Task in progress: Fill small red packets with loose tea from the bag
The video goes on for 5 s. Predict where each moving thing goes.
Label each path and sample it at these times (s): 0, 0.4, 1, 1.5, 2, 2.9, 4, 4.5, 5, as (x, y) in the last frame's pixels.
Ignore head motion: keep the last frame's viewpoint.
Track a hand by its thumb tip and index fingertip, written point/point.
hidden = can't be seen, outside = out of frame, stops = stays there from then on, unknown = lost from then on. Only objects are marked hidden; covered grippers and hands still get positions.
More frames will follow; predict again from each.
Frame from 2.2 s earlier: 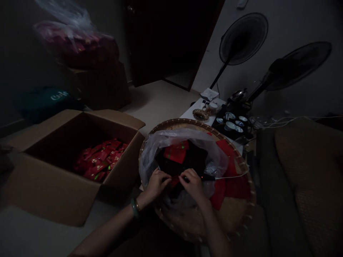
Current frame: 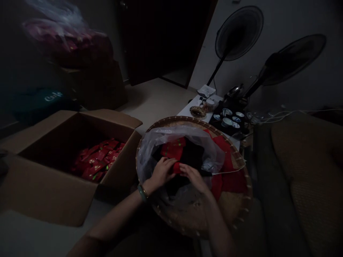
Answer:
red tea packet: (176, 168) (172, 165) (170, 165) (170, 165) (171, 166) (171, 165) (168, 166) stops
handful of dark loose tea: hidden hidden (191, 156) (195, 154) (195, 154) (195, 156) (182, 163) (181, 166) (178, 167)
left hand: (175, 173)/(179, 161) (175, 170)/(173, 159) (173, 171)/(171, 162) stops
right hand: (187, 165)/(179, 165) (190, 164)/(188, 154) (189, 158)/(190, 153) (194, 152)/(195, 147) (199, 151)/(197, 148) (197, 153)/(195, 149) (185, 163)/(183, 158) (186, 171)/(182, 159) (180, 172)/(175, 164)

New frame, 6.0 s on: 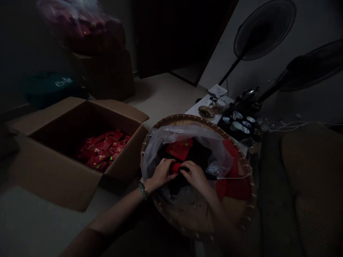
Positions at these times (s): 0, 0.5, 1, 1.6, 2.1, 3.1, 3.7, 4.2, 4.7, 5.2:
red tea packet: (175, 168) (174, 167) (174, 167) (173, 167) (173, 166) (179, 170) (182, 174) (182, 173) (183, 174) (181, 179)
left hand: (176, 175)/(176, 162) (176, 174)/(176, 161) (175, 174)/(176, 162) (176, 174)/(176, 161) (175, 173)/(175, 161) (180, 180)/(181, 165) (180, 185)/(180, 178) (180, 182)/(181, 174) (186, 181)/(186, 176) (185, 172)/(185, 175)
right hand: (182, 170)/(179, 168) (178, 169)/(178, 166) (180, 171)/(178, 165) (181, 170)/(178, 165) (176, 172)/(176, 163) (186, 173)/(185, 173) (191, 169)/(188, 174) (187, 172)/(187, 174) (189, 170)/(190, 167) (187, 172)/(188, 175)

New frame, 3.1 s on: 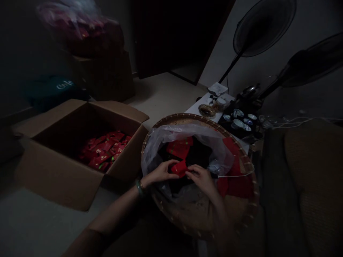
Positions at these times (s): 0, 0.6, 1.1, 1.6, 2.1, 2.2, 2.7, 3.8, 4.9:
red tea packet: (179, 168) (182, 172) (182, 172) (183, 173) (181, 178) (181, 178) (179, 172) (188, 168) (190, 173)
black corded heat sealer: (211, 176) (211, 176) (211, 176) (211, 176) (211, 176) (211, 176) (202, 172) (212, 164) (204, 163)
left hand: (180, 179)/(181, 164) (181, 183)/(181, 177) (180, 181)/(182, 173) (186, 180)/(186, 174) (185, 171)/(185, 173) (184, 170)/(185, 172) (186, 174)/(184, 171) (194, 171)/(192, 166) (196, 174)/(194, 170)
right hand: (186, 171)/(186, 171) (191, 168)/(188, 172) (188, 170)/(187, 173) (189, 169)/(190, 166) (187, 171)/(188, 174) (187, 171)/(187, 171) (195, 172)/(195, 162) (205, 168)/(200, 156) (198, 165)/(194, 158)

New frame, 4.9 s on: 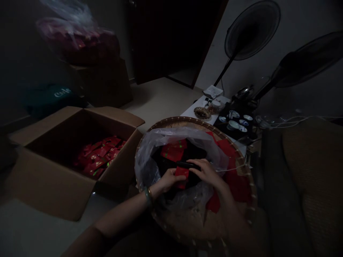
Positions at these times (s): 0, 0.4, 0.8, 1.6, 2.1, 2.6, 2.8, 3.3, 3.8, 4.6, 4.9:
red tea packet: (181, 177) (181, 178) (182, 178) (181, 179) (177, 176) (172, 173) (173, 176) (173, 179) (92, 148) hidden hidden
red tea packet: hidden hidden hidden hidden hidden hidden hidden hidden (168, 153) (172, 164) (173, 172)
black corded heat sealer: (192, 166) (192, 167) (192, 166) (191, 166) (196, 162) (189, 174) (199, 180) stops
left hand: (187, 178)/(187, 174) (188, 179)/(187, 176) (187, 180)/(187, 176) (182, 168)/(183, 172) (178, 165)/(177, 170) (172, 161)/(172, 164) (173, 163)/(174, 166) (172, 163)/(175, 167) (163, 160)/(167, 160) (170, 167)/(173, 163) (171, 168)/(173, 171)
right hand: (190, 169)/(186, 162) (191, 171)/(188, 160) (191, 170)/(187, 161) (189, 168)/(186, 162) (194, 166)/(193, 156) (190, 180)/(187, 168) (183, 170)/(182, 165) (180, 173)/(181, 174) (167, 154)/(165, 152) (177, 163)/(174, 161) (179, 163)/(178, 156)

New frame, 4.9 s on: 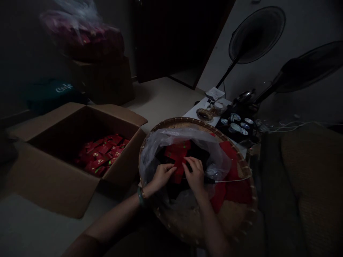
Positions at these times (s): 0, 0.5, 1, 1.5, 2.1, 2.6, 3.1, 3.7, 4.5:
left hand: (177, 168)/(178, 171) (178, 170)/(178, 175) (178, 171)/(175, 177) (179, 171)/(179, 175) (180, 171)/(178, 175) (176, 172)/(180, 170) (176, 171)/(180, 170) (174, 173)/(176, 176) (170, 174)/(173, 158)
right hand: (185, 163)/(184, 157) (183, 167)/(181, 157) (184, 169)/(182, 160) (185, 170)/(182, 162) (186, 172)/(182, 163) (184, 168)/(185, 168) (185, 173)/(183, 174) (184, 173)/(184, 172) (185, 170)/(176, 169)

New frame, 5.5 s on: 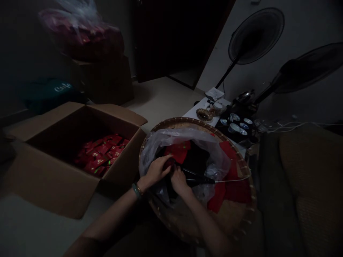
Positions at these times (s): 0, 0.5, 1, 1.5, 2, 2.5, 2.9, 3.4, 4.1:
handful of dark loose tea: hidden (175, 170) (182, 167) (184, 167) (185, 168) (182, 166) (181, 166) (181, 166) (178, 168)
left hand: (170, 167)/(173, 156) (168, 169)/(171, 156) (168, 170)/(172, 157) (169, 172)/(173, 158) (169, 172)/(173, 158) (170, 173)/(174, 159) (170, 172)/(174, 166) (169, 173)/(170, 176) (169, 171)/(172, 172)
right hand: (174, 174)/(167, 168) (176, 175)/(171, 168) (184, 171)/(184, 164) (184, 171)/(185, 161) (190, 163)/(185, 160) (183, 171)/(182, 159) (178, 171)/(178, 160) (179, 171)/(179, 161) (180, 174)/(172, 164)

